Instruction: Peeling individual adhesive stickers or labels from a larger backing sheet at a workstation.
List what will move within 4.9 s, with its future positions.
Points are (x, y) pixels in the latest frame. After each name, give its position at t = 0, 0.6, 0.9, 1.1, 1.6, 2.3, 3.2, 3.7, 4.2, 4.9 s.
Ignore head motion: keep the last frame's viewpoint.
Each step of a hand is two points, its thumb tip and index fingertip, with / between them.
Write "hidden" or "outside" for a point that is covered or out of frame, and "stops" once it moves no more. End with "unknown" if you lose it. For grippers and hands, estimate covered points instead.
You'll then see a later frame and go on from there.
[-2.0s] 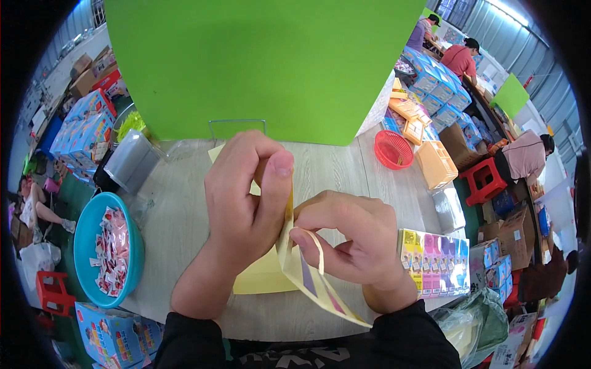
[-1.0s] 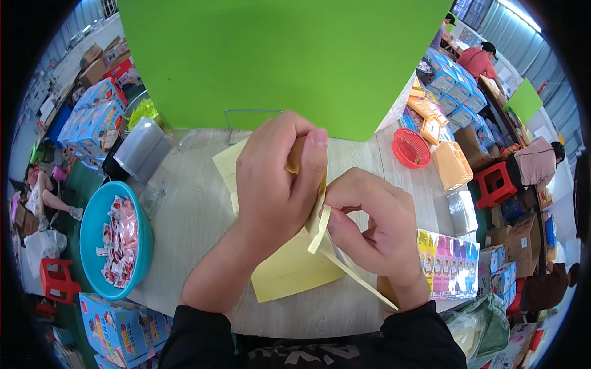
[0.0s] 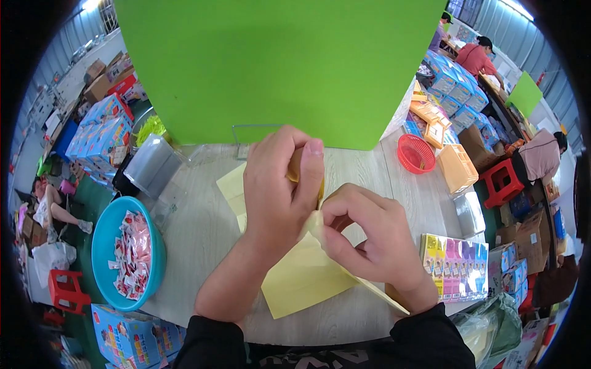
yellow-backed sticker sheet: (300, 254) (309, 259) (304, 258) (302, 256) (297, 256) (317, 281) (320, 293) (311, 290) (300, 286) (274, 264)
left hand: (314, 143)/(306, 158) (308, 144)/(304, 159) (303, 135)/(302, 152) (302, 139)/(300, 154) (297, 135)/(296, 155) (285, 141)/(288, 156) (241, 144)/(258, 156) (229, 143)/(244, 154) (228, 141)/(240, 153) (273, 125)/(293, 126)
right hand: (318, 227)/(329, 221) (318, 228)/(328, 225) (322, 230)/(330, 225) (320, 230)/(327, 226) (314, 230)/(324, 224) (300, 237)/(309, 235) (284, 238)/(288, 231) (276, 235)/(283, 227) (273, 228)/(281, 220) (308, 213)/(305, 210)

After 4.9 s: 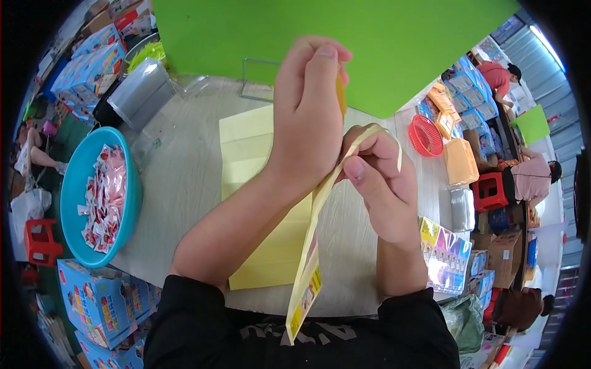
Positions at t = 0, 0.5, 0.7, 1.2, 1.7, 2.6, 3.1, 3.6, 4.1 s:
yellow-backed sticker sheet: (294, 221) (290, 220) (294, 219) (291, 218) (289, 215) (362, 204) (404, 188) (348, 261) (331, 253)
left hand: (329, 51)/(347, 61) (330, 53)/(346, 66) (306, 55)/(324, 65) (300, 52)/(320, 63) (299, 52)/(319, 61) (379, 54)/(352, 26) (480, 107)/(432, 65) (400, 222)/(410, 200) (358, 263)/(382, 243)
right hand: (351, 164)/(344, 159) (341, 176)/(342, 163) (339, 177)/(343, 166) (333, 178)/(343, 167) (332, 180)/(339, 176) (410, 167)/(402, 172) (449, 218)/(431, 222) (398, 240)/(397, 248) (392, 257)/(388, 259)

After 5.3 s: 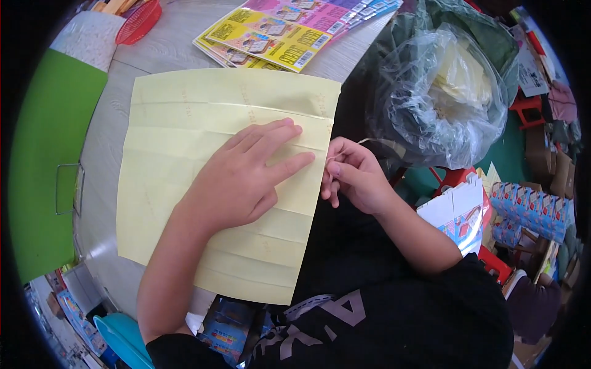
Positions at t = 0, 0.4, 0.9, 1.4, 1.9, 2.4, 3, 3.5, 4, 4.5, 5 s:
yellow-backed sticker sheet: (222, 180) (221, 177) (217, 173) (218, 171) (217, 174) (214, 173) (211, 172) (210, 173) (211, 174) (211, 176) (219, 178)
left hand: (265, 180)/(305, 157) (283, 190)/(309, 156) (289, 198)/(305, 154) (293, 199)/(307, 154) (290, 199)/(303, 151) (289, 195)/(302, 149) (290, 193)/(303, 149) (288, 190)/(302, 148) (290, 188)/(304, 147) (280, 181)/(296, 140) (271, 176)/(289, 136)
right hand: (329, 163)/(326, 161) (319, 164)/(319, 161) (313, 168)/(310, 168) (317, 176)/(316, 176) (316, 176)/(313, 177) (315, 187)/(320, 183) (315, 189)/(316, 188) (314, 192)/(313, 188) (319, 193)/(314, 191) (313, 196)/(314, 194) (308, 195)/(307, 198)

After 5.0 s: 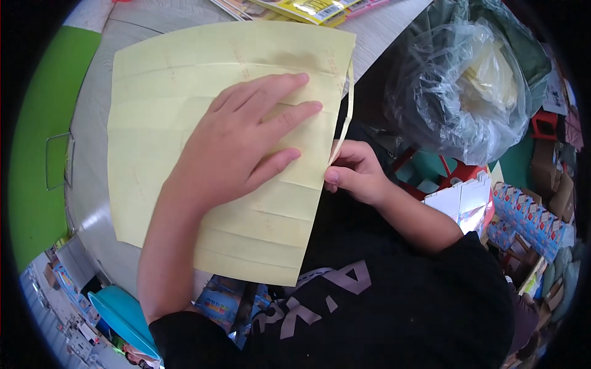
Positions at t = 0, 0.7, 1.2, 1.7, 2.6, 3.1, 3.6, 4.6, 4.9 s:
yellow-backed sticker sheet: (223, 148) (207, 158) (204, 169) (205, 168) (205, 170) (206, 168) (207, 176) (209, 187) (208, 189)
left hand: (285, 151)/(312, 106) (266, 160)/(286, 117) (259, 167)/(273, 124) (257, 166)/(274, 122) (256, 166)/(272, 122) (254, 165)/(270, 120) (257, 159)/(271, 116) (255, 144)/(265, 105) (255, 144)/(265, 105)
right hand: (324, 174)/(322, 177) (307, 180)/(305, 177) (301, 191)/(301, 189) (304, 197)/(297, 190) (306, 197)/(306, 192) (303, 200)/(300, 196) (306, 202)/(299, 196) (310, 195)/(306, 190) (308, 196)/(305, 190)

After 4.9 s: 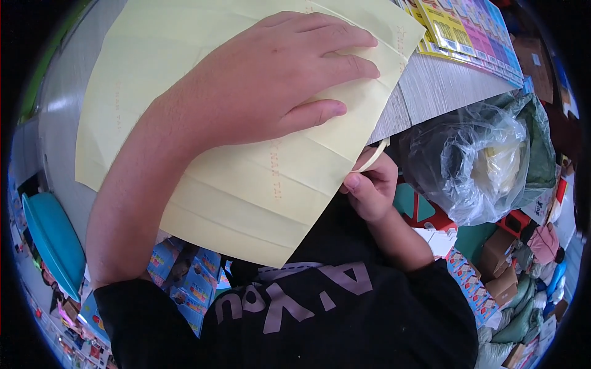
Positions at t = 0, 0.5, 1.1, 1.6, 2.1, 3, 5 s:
yellow-backed sticker sheet: (237, 115) (231, 113) (231, 110) stops
left hand: (335, 99)/(369, 71) (338, 103)/(382, 64) (326, 90)/(362, 59) (332, 89)/(366, 59) unknown
right hand: (347, 179)/(341, 172) (347, 188)/(338, 171) (334, 187)/(331, 182) (335, 188)/(331, 180) (331, 189)/(334, 180) (330, 187)/(327, 178) (321, 203)/(317, 200)

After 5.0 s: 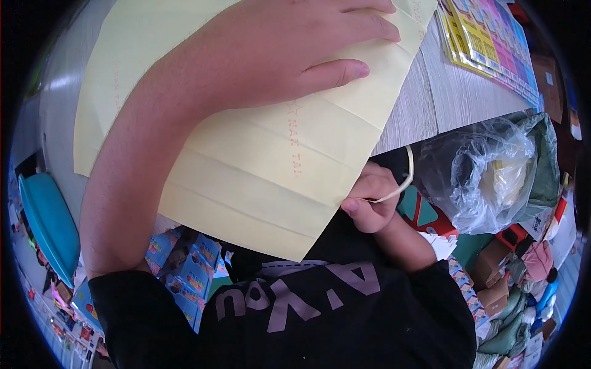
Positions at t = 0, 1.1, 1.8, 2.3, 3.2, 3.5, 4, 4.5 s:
yellow-backed sticker sheet: (249, 92) (251, 91) (254, 96) (251, 98) (242, 95) (242, 98) (231, 90) (241, 87)
left hand: (360, 68)/(389, 26) (356, 68)/(386, 24) (358, 68)/(385, 24) (357, 67)/(384, 23) (337, 40)/(364, 2) (335, 37)/(362, 1) (323, 17)/outside (325, 17)/outside
right hand: (337, 203)/(333, 200) (329, 218)/(334, 207) (320, 227)/(324, 219) (323, 227)/(333, 208) (320, 223)/(322, 207) (319, 228)/(320, 218) (317, 222)/(324, 208) (317, 229)/(319, 218)

